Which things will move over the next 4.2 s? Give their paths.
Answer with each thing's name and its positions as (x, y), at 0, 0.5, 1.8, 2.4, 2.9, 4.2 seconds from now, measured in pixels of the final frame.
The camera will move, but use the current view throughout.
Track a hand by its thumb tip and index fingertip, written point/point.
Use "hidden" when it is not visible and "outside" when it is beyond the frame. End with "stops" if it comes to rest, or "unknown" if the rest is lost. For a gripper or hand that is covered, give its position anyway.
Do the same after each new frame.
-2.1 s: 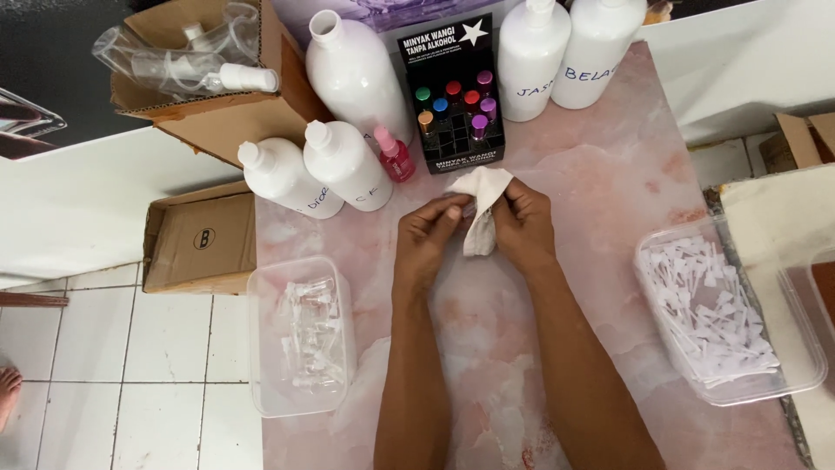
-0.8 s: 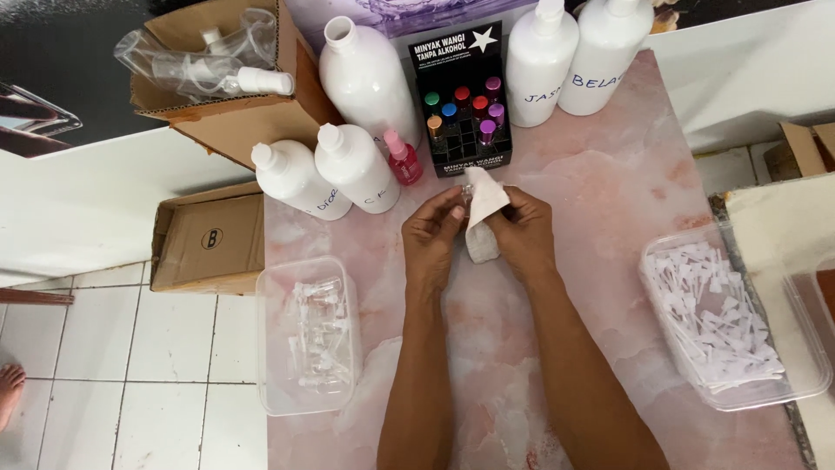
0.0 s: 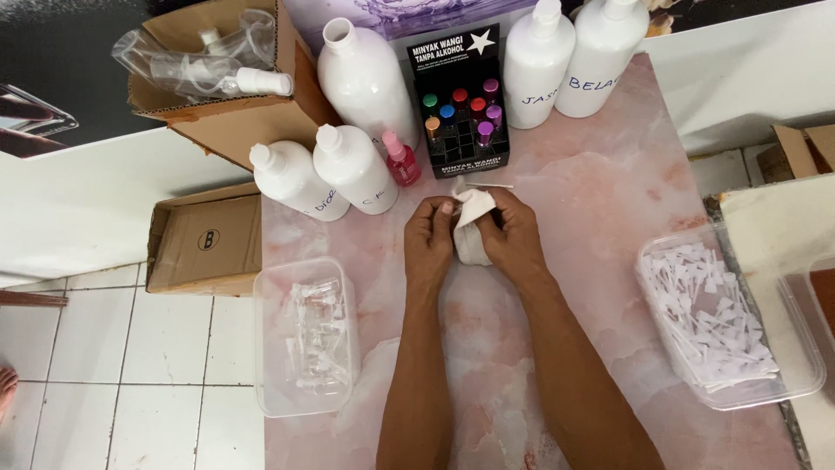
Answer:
white cloth: (471, 225) (474, 225) (478, 223) (457, 223) (467, 222) (457, 235)
small clear glass vial: (457, 205) (458, 203) (460, 205) hidden hidden (438, 210)
left hand: (444, 201)/(457, 201) (459, 210)/(455, 199) (467, 217)/(459, 184) (442, 205)/(447, 202) (452, 210)/(449, 200) (449, 213)/(438, 192)
right hand: (478, 207)/(463, 199) (476, 211)/(466, 202) (479, 208)/(465, 204) (462, 216)/(456, 199) (468, 204)/(461, 195) (452, 223)/(455, 207)

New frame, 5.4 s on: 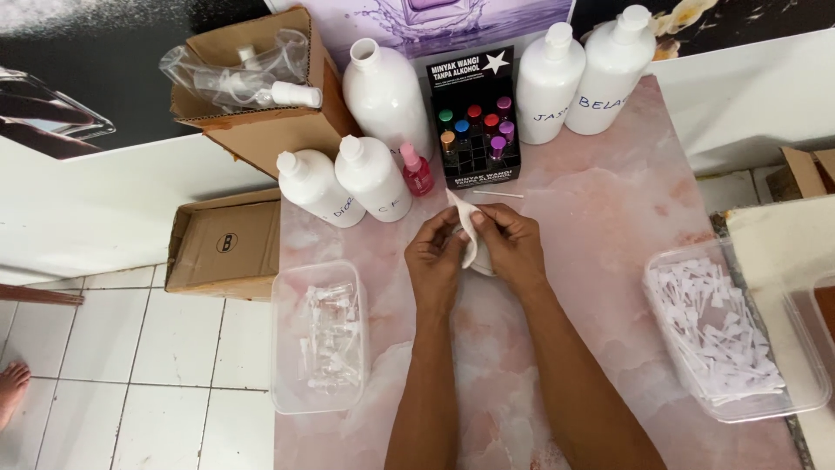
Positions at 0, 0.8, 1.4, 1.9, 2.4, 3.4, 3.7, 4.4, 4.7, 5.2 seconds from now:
white cloth: (472, 236) (478, 221) (460, 288) (481, 277) stops
small clear glass vial: (458, 230) (455, 218) (429, 225) (441, 230) (457, 225) (454, 210) (455, 215) (458, 206) (466, 210) (464, 210)
white cotton swab: (498, 193) (498, 193) (498, 193) (498, 193) (495, 202) (482, 207) (475, 211) (472, 206) (485, 204) (484, 204)
left hand: (471, 231)/(458, 210) (451, 223)/(446, 206) (441, 222)/(429, 209) (455, 223)/(450, 210) (467, 227)/(463, 215) (455, 215)/(460, 193) (469, 219)/(462, 196) (452, 208)/(450, 196) (457, 204)/(459, 199) (453, 201)/(463, 202)
right hand: (473, 216)/(466, 214) (497, 201)/(483, 200) (444, 260)/(437, 261) (479, 252)/(453, 245) (508, 207)/(508, 196) (504, 209)/(495, 207) (499, 213)/(495, 210) (486, 215)/(480, 210) (496, 201)/(493, 191) (500, 194)/(501, 185)

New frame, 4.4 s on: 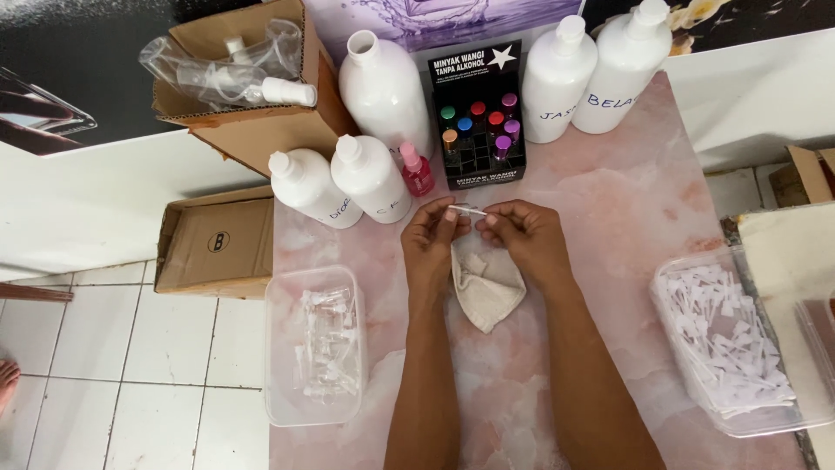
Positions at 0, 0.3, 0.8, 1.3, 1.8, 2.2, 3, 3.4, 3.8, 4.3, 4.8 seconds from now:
white cotton swab: (475, 211) (489, 210) (487, 211) (480, 204) (474, 214) (472, 216) (492, 202) (481, 208) (476, 216) (465, 223) (466, 224)
left hand: (453, 212)/(451, 199) (459, 208)/(460, 202) (455, 205)/(464, 206) (465, 212)/(455, 197) (466, 216)/(451, 194) (452, 211)/(441, 192) (451, 201)/(452, 207) (440, 199)/(441, 207) (449, 201)/(448, 205) (447, 205)/(442, 191) (452, 215)/(442, 187)
right hand: (489, 219)/(482, 214) (499, 205)/(496, 195) (504, 199)/(504, 189) (495, 202)/(498, 196) (480, 224)/(477, 218) (488, 221)/(480, 216) (502, 193)/(499, 193) (489, 215)/(472, 202) (479, 219)/(475, 209) (477, 227)/(465, 221) (469, 225)/(466, 219)

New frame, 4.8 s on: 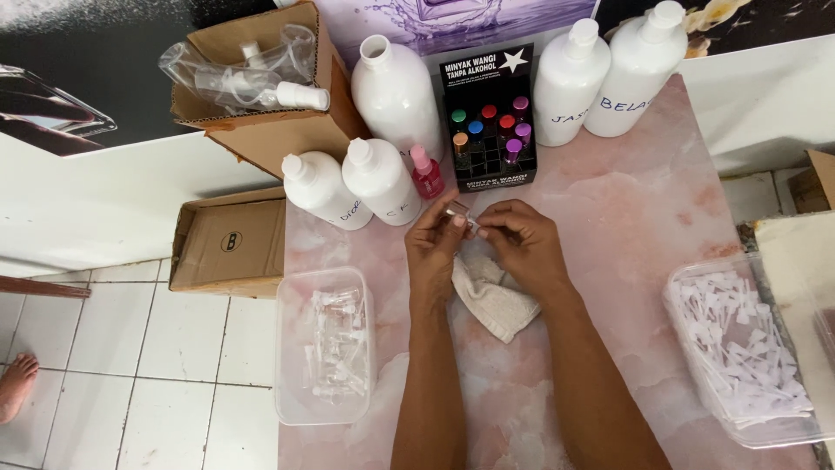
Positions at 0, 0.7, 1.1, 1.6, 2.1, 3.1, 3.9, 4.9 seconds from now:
white cotton swab: (475, 226) (472, 219) (467, 222) (471, 217) (474, 223) (475, 218) (477, 219) (489, 216)
left hand: (462, 217)/(451, 189) (440, 212)/(438, 193) (441, 211)/(443, 199) (450, 212)/(452, 190) (453, 215)/(447, 194) (459, 214)/(442, 202) (446, 209)/(442, 199) (456, 208)/(465, 208)
right hand: (479, 227)/(475, 221) (483, 230)/(476, 225) (478, 227)/(470, 223) (481, 225)/(474, 219) (481, 225)/(475, 222) (486, 214)/(477, 211) (491, 224)/(483, 221) (504, 217)/(493, 215)

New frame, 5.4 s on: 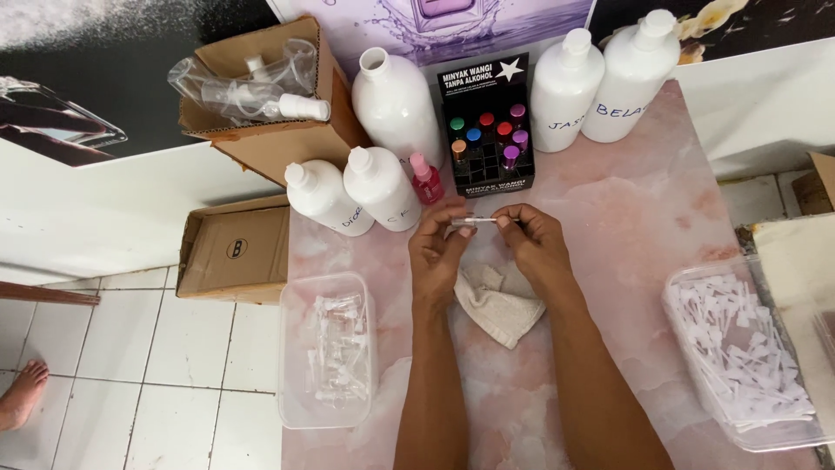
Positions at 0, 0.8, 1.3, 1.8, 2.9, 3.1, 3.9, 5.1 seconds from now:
left hand: (469, 225)/(464, 208) (455, 213)/(465, 214) (463, 218)/(466, 210) (476, 226)/(473, 207) (444, 208)/(455, 210) (443, 208)/(454, 210) (476, 230)/(474, 216) (454, 212)/(463, 216)
right hand: (501, 222)/(491, 222) (501, 223)/(491, 223) (498, 223)/(489, 223) (498, 224)/(489, 224) (481, 236)/(479, 230) (486, 231)/(480, 226) (499, 227)/(489, 228) (499, 225)/(487, 229)

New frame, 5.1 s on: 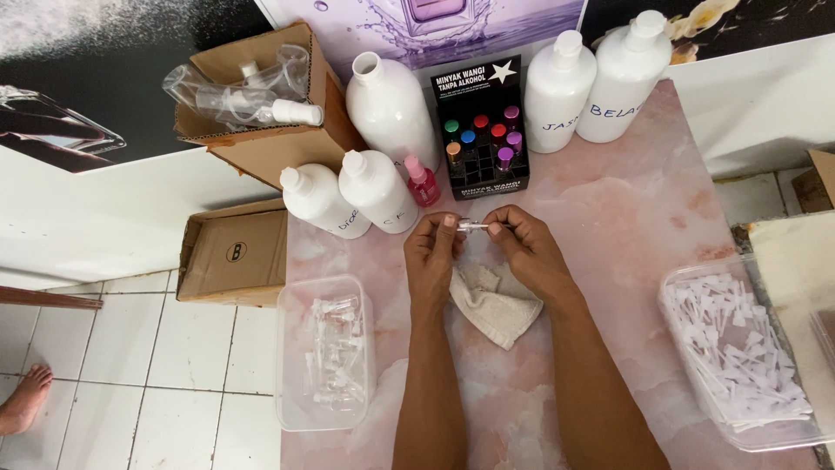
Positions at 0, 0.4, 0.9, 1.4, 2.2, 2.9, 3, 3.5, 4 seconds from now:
small clear glass vial: (463, 226) (464, 225) (461, 228) (463, 224) (464, 218) (469, 218) (472, 218) (488, 227) (479, 232)
white cotton swab: (484, 226) (483, 222) (474, 230) (480, 222) (497, 210) (501, 206) (484, 221) hidden hidden
left hand: (449, 214)/(458, 218) (467, 226)/(467, 210) (454, 213)/(460, 220) (454, 213)/(470, 223) (465, 224)/(455, 213) (468, 225)/(456, 215) (467, 224)/(455, 215) (488, 235)/(491, 215) (486, 242)/(481, 225)
right hand: (494, 226)/(482, 230) (497, 226)/(485, 229) (484, 229)/(475, 226) (482, 219)/(486, 210) (505, 205)/(511, 200) (495, 211)/(497, 203) (480, 221)/(479, 213) (499, 227)/(490, 220) (517, 224)/(511, 219)

